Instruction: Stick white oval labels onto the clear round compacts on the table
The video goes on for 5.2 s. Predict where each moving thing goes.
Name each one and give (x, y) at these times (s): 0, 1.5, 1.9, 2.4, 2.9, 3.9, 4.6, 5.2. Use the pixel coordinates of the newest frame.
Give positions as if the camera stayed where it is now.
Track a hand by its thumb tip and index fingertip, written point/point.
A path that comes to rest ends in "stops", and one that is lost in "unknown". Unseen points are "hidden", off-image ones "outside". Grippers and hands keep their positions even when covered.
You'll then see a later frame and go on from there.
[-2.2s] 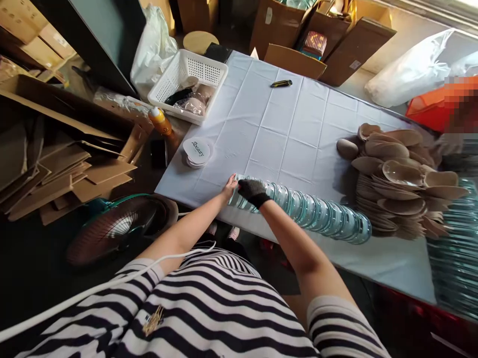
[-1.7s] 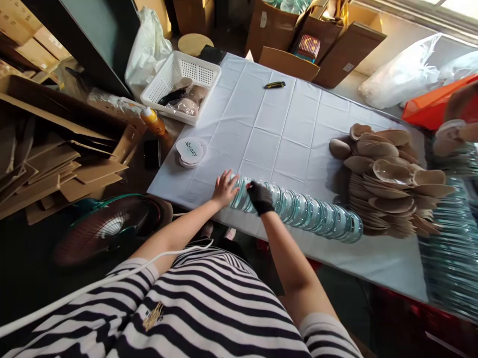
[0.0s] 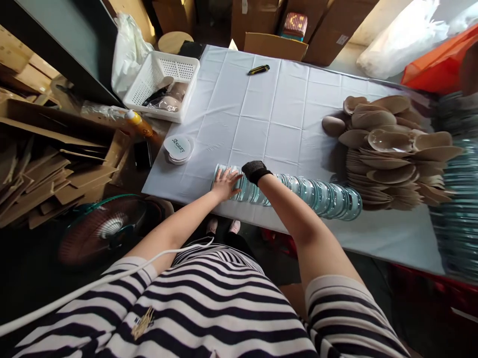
left hand: (240, 189)/(242, 175) (254, 196)/(259, 180) (265, 199)/(271, 183) (263, 200)/(269, 183) (277, 204)/(287, 187) (295, 202)/(297, 188) (312, 209)/(313, 191) (310, 208)/(313, 191)
right hand: (247, 175)/(246, 175) (263, 199)/(262, 201) (272, 179)/(271, 176) (270, 213)/(267, 214) (282, 182)/(282, 179) (296, 185)/(297, 183) (319, 192)/(315, 190) (306, 225)/(300, 222)

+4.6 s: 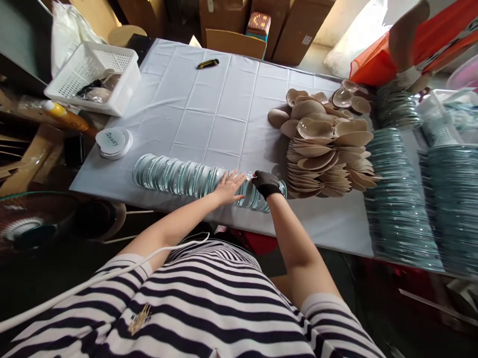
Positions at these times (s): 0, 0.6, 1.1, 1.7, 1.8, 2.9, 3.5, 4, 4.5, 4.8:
stack of white oval labels: (113, 140) (113, 140) (113, 140) (113, 140) (113, 140) (113, 140) (130, 142) (105, 171) (114, 179) (110, 179)
left hand: (242, 196)/(245, 178) (242, 196)/(246, 179) (258, 198)/(260, 180) (256, 201)/(261, 182) (261, 204)/(268, 184) (218, 177)/(219, 160) (128, 152)/(124, 143) (80, 169)/(90, 163) (102, 173)/(109, 173) (99, 173)/(108, 177)
right hand: (250, 180)/(251, 179) (242, 214)/(240, 212) (262, 177)/(262, 176) (259, 210)/(256, 211) (274, 197)/(272, 197) unknown

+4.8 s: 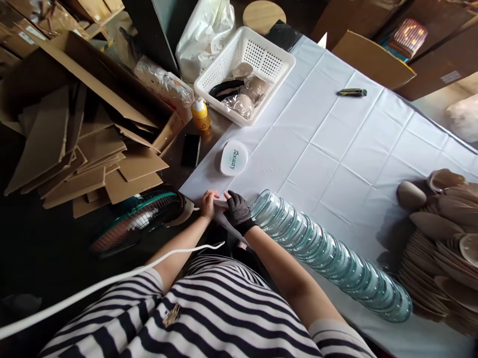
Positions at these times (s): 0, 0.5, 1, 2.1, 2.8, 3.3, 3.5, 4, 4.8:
stack of white oval labels: (220, 203) (222, 194) (301, 260) (399, 337) outside (404, 329) (403, 321) (405, 324) (423, 293)
left hand: (212, 191)/(218, 199) (205, 186)/(212, 184) (293, 236)/(292, 239) (393, 336)/(377, 319) outside (418, 348)/(396, 319) (407, 333)/(385, 307) (401, 329)/(384, 306) (424, 302)/(411, 285)
right hand: (224, 208)/(224, 193) (227, 200)/(228, 194) (314, 269)/(315, 232) (413, 356)/(393, 330) outside/(414, 351) (431, 350)/(416, 321) (404, 344)/(412, 326) (415, 351)/(407, 331) (384, 326)/(378, 320)

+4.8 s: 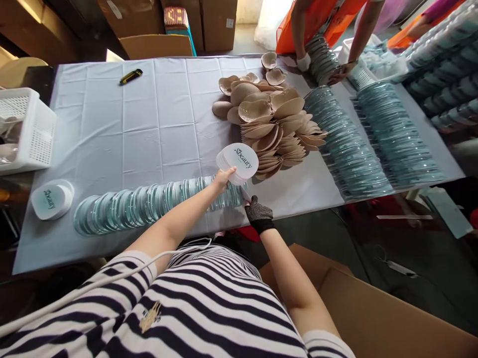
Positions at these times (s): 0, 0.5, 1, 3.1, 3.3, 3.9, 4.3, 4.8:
stack of white oval labels: (238, 162) (237, 163) (243, 166) (199, 171) (198, 167) (201, 168) stops
white oval label: hidden hidden hidden (232, 168) (227, 216) (221, 199) hidden hidden
left hand: (238, 167)/(236, 163) (238, 167)/(236, 164) (241, 172)/(241, 168) (200, 175)/(201, 171) (197, 172)/(198, 168) (200, 174)/(200, 170) (199, 174)/(199, 169) (198, 178)/(198, 173)
right hand: (249, 203)/(252, 202) (242, 199)/(240, 200) (259, 177)/(259, 173) (233, 186)/(237, 182) (233, 225)/(237, 223) (219, 205)/(222, 206) (217, 203)/(216, 205) (215, 177)/(223, 168)

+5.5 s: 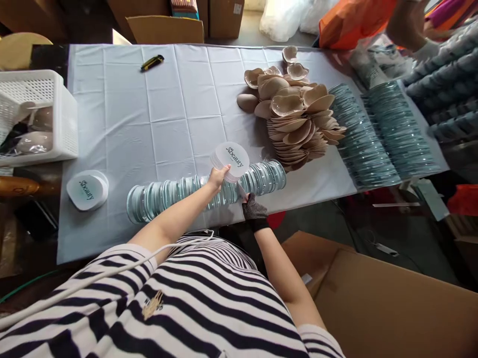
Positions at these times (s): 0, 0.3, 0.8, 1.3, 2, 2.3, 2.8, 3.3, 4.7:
stack of white oval labels: (230, 160) (231, 160) (229, 161) (229, 161) (230, 162) (218, 167) (213, 162) (213, 163) (200, 165)
white oval label: hidden hidden hidden hidden hidden (240, 164) (228, 193) hidden hidden
left hand: (232, 165)/(230, 162) (232, 165)/(229, 163) (229, 165)/(227, 161) (230, 166)/(228, 163) (231, 168)/(230, 166) (227, 170)/(225, 169) (215, 164)/(213, 161) (215, 165)/(213, 164) (201, 168)/(200, 166)
right hand: (246, 202)/(248, 200) (249, 197)/(250, 197) (244, 193)/(243, 193) (236, 194)/(234, 193) (249, 170)/(255, 160) (249, 176)/(248, 171) (230, 202)/(234, 200) (228, 199)/(225, 198) (220, 203)/(221, 203)

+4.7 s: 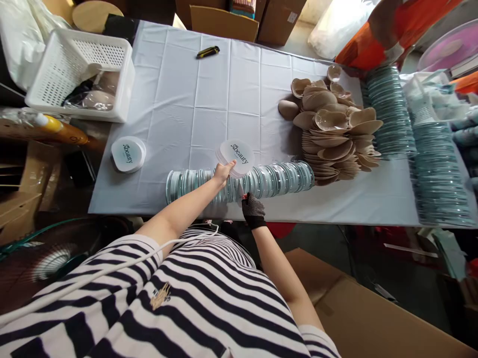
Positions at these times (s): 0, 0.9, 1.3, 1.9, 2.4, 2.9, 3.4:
stack of white oval labels: (235, 157) (224, 160) (218, 158) (220, 159) (220, 159) (223, 160) (208, 154)
white oval label: hidden hidden (238, 209) (229, 189) hidden hidden hidden
left hand: (237, 160)/(234, 158) (227, 166)/(225, 164) (220, 160)/(219, 157) (221, 160)/(219, 157) (221, 161)/(220, 159) (223, 164)/(223, 162) (210, 155)/(210, 153)
right hand: (244, 197)/(244, 198) (237, 166)/(234, 161) (244, 216)/(247, 213) (233, 199)/(234, 199) (221, 191)/(219, 188) (244, 171)/(250, 163) (239, 205)/(243, 202)

